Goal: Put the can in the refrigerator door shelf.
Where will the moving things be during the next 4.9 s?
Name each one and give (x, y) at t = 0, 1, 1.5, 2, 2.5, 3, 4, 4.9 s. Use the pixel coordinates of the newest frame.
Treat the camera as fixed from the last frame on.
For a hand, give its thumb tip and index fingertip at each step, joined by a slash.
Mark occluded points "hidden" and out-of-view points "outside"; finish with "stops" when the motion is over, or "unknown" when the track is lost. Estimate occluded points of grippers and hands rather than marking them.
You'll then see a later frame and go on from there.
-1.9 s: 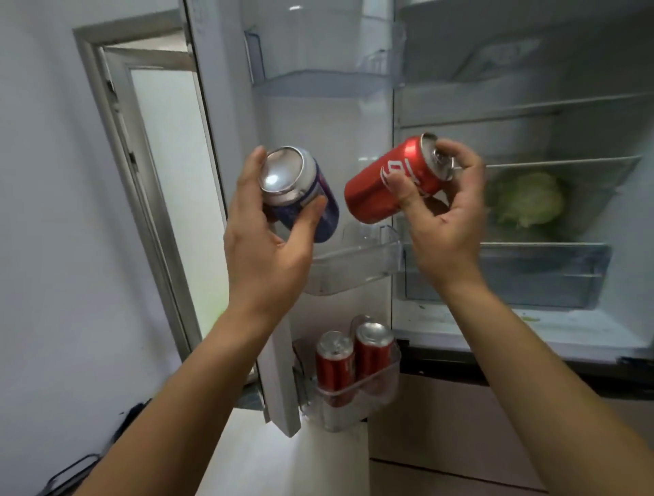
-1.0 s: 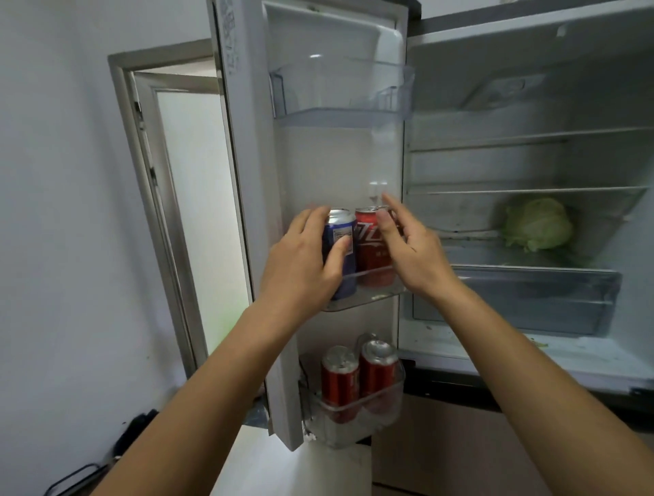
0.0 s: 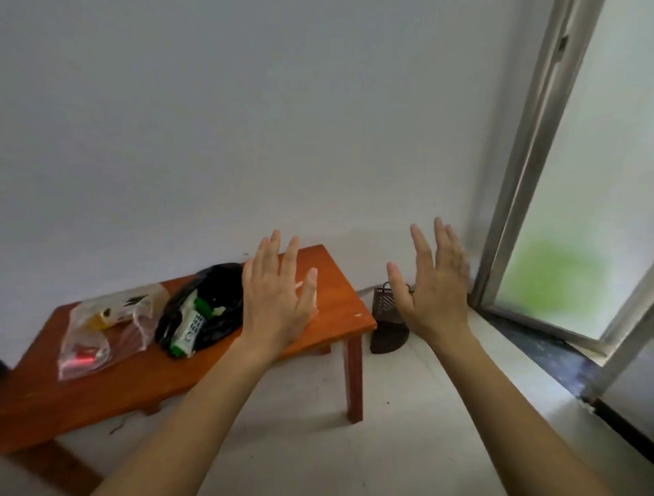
red cola can: (82, 360) (82, 360) (82, 360) (83, 356) (89, 353) (149, 316) outside hidden
clear pinkish plastic bag: (110, 330) (91, 295) (105, 311) (108, 323) (109, 326) (97, 334) stops
left hand: (311, 272)/(293, 240) (96, 322)/(91, 319) (106, 341)/(112, 325) (57, 365)/(68, 346) (69, 345)/(79, 352) (118, 297)/(129, 304) outside outside
right hand: (392, 265)/(417, 226) (128, 293)/(126, 292) (125, 311)/(123, 308) (71, 352)/(92, 342) (73, 347)/(99, 341) (134, 313)/(163, 310) unknown

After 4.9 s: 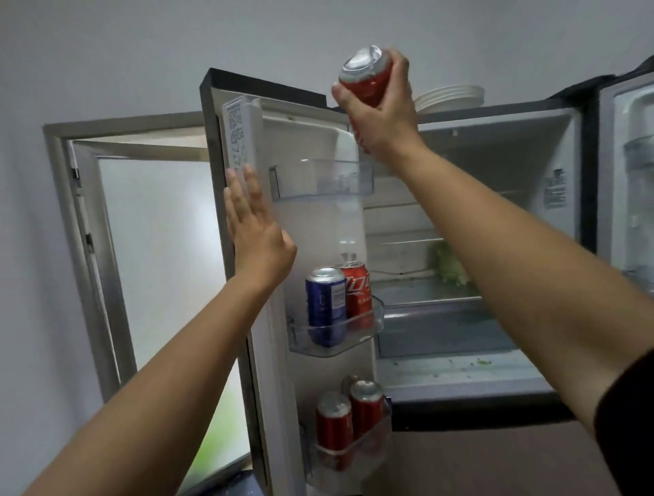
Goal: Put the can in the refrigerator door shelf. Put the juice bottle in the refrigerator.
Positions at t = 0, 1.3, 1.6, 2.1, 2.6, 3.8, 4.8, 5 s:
red cola can: (366, 90) (317, 172) stops
left hand: (276, 226)/(244, 164) (218, 278)/(197, 243) outside unknown
right hand: (334, 91)/(373, 61) (298, 233)/(309, 193) (97, 385)/(123, 321) unknown

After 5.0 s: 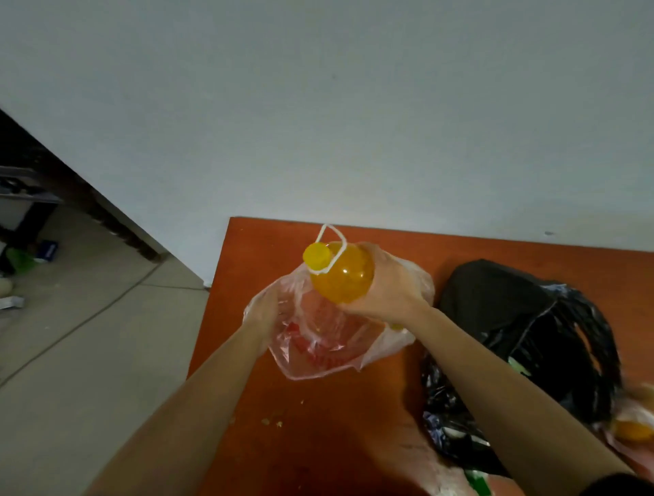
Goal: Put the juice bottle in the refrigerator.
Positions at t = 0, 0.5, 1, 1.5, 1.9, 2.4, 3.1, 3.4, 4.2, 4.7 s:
orange juice bottle: (356, 278) (393, 311) (408, 302) (483, 247) outside hidden hidden hidden hidden hidden
clear pinkish plastic bag: (327, 325) (349, 346) (338, 339) (344, 293) stops
left hand: (285, 280)/(296, 294) (343, 303)/(355, 313) (348, 304)/(356, 304) (375, 224)/(398, 252) (575, 326)/(563, 344) unknown
right hand: (336, 300)/(352, 247) (365, 346)/(408, 267) (398, 281)/(430, 250) (542, 209)/(572, 187) unknown

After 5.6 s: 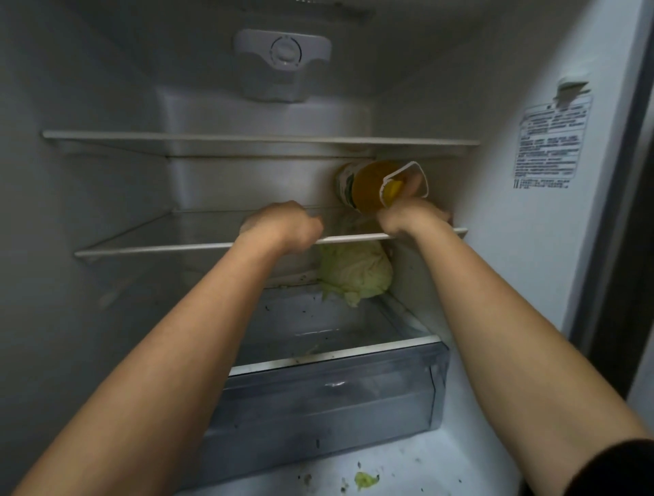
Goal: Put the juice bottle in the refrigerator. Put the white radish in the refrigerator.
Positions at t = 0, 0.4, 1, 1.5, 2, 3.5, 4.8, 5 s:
left hand: (313, 215)/(297, 228) (301, 219)/(287, 234) outside unknown
right hand: (378, 207)/(422, 168) (399, 216)/(418, 208) outside/(407, 445) unknown

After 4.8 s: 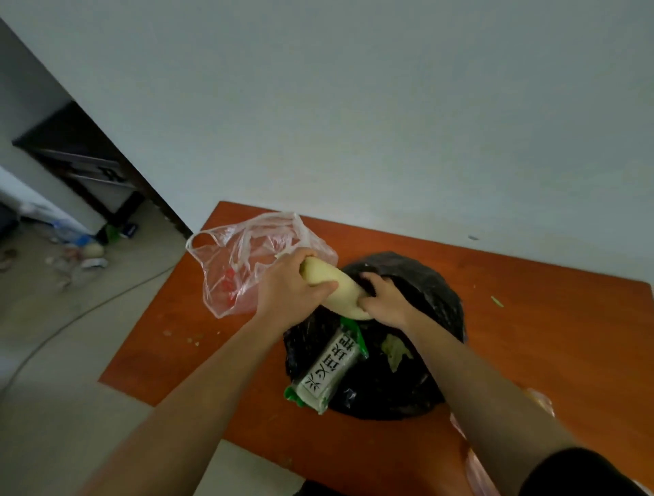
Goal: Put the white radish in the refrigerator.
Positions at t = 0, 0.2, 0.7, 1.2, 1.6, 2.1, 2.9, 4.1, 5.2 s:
white radish: (335, 287) (344, 277) (447, 311) hidden hidden hidden hidden hidden hidden
left hand: (336, 282)/(318, 257) (355, 254)/(328, 224) (444, 253)/(404, 202) unknown
right hand: (357, 301)/(361, 273) (345, 335)/(353, 293) (448, 374)/(495, 343) unknown

